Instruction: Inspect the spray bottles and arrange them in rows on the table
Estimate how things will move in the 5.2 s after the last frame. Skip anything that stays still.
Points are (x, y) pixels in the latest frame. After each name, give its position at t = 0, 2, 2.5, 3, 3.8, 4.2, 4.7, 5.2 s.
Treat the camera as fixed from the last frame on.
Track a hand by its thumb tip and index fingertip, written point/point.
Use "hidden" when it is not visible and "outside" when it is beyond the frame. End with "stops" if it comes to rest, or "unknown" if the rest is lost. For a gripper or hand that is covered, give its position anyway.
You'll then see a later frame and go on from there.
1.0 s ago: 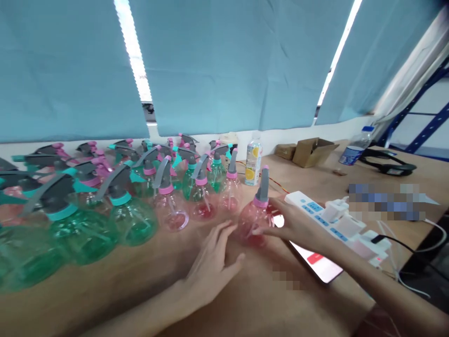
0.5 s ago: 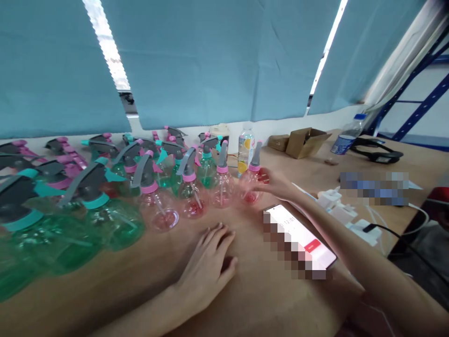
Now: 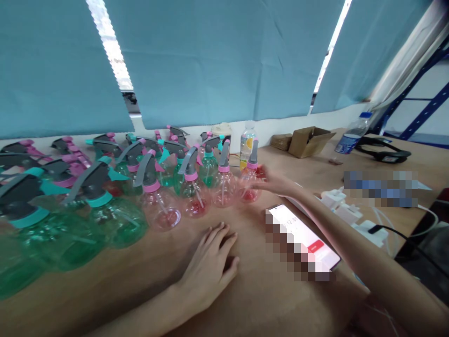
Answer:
pink spray bottle: (250, 180) hidden hidden hidden (246, 188) stops

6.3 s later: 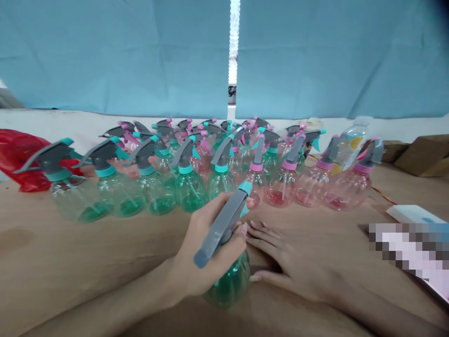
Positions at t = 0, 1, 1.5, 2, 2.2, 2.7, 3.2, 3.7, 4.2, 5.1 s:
left hand: (244, 228)/(246, 216) (243, 226)/(248, 213) (237, 233)/(235, 231) unknown

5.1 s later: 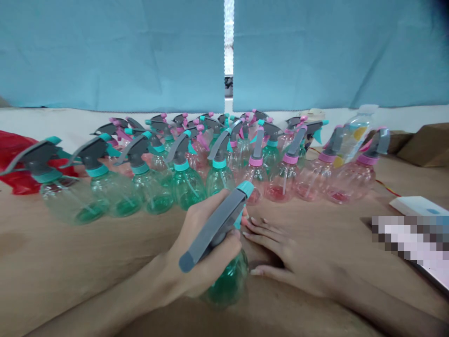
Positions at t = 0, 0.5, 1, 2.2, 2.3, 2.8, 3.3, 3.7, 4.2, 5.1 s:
left hand: (234, 234)/(232, 233) (240, 232)/(256, 206) (241, 231)/(254, 206) (241, 229)/(252, 214) (239, 233)/(252, 221) (235, 235)/(241, 226) unknown

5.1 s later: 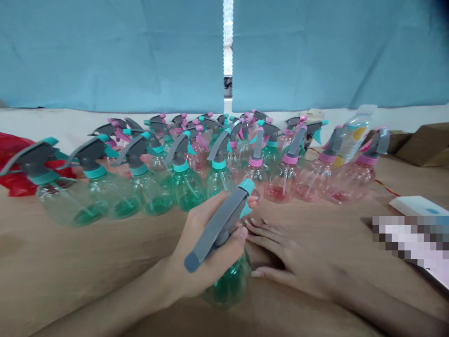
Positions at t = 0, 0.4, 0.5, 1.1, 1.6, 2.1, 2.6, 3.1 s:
green spray bottle: (227, 268) hidden hidden hidden hidden (226, 282) hidden (154, 328)
left hand: (241, 229)/(256, 211) (240, 231)/(248, 226) (239, 232)/(246, 232) (246, 228)/(255, 212) (244, 227)/(260, 205) (242, 227)/(255, 204) (245, 228)/(247, 230) (224, 237)/(212, 244)
right hand: (258, 278)/(245, 234) (259, 278)/(245, 233) (258, 277)/(245, 232) (258, 278)/(244, 231) (258, 278)/(243, 231) (256, 276)/(244, 233) (253, 307)/(242, 239) (205, 323)/(209, 241)

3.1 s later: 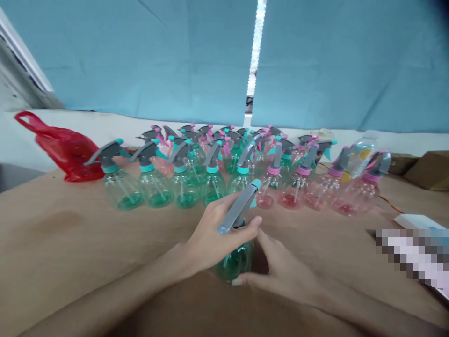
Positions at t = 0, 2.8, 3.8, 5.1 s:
green spray bottle: (235, 249) (87, 194) (88, 181) (88, 181)
green spray bottle: (121, 185) (102, 217) (209, 286) (247, 239)
left hand: (258, 218)/(248, 222) (74, 191)/(54, 177) (229, 250)/(233, 223) (257, 213)/(261, 206)
right hand: (237, 284)/(236, 228) (82, 220)/(116, 191) (212, 319)/(224, 252) (268, 253)/(262, 224)

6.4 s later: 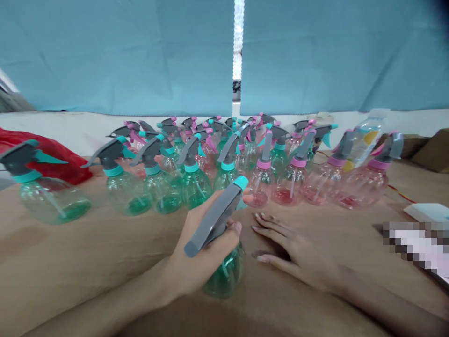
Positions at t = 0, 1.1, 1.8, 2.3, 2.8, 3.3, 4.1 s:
left hand: (240, 222)/(243, 220) (233, 230)/(240, 224) (239, 224)/(247, 206) (237, 223)/(249, 199) (239, 222)/(249, 199) (239, 222)/(249, 200) (236, 226)/(241, 221)

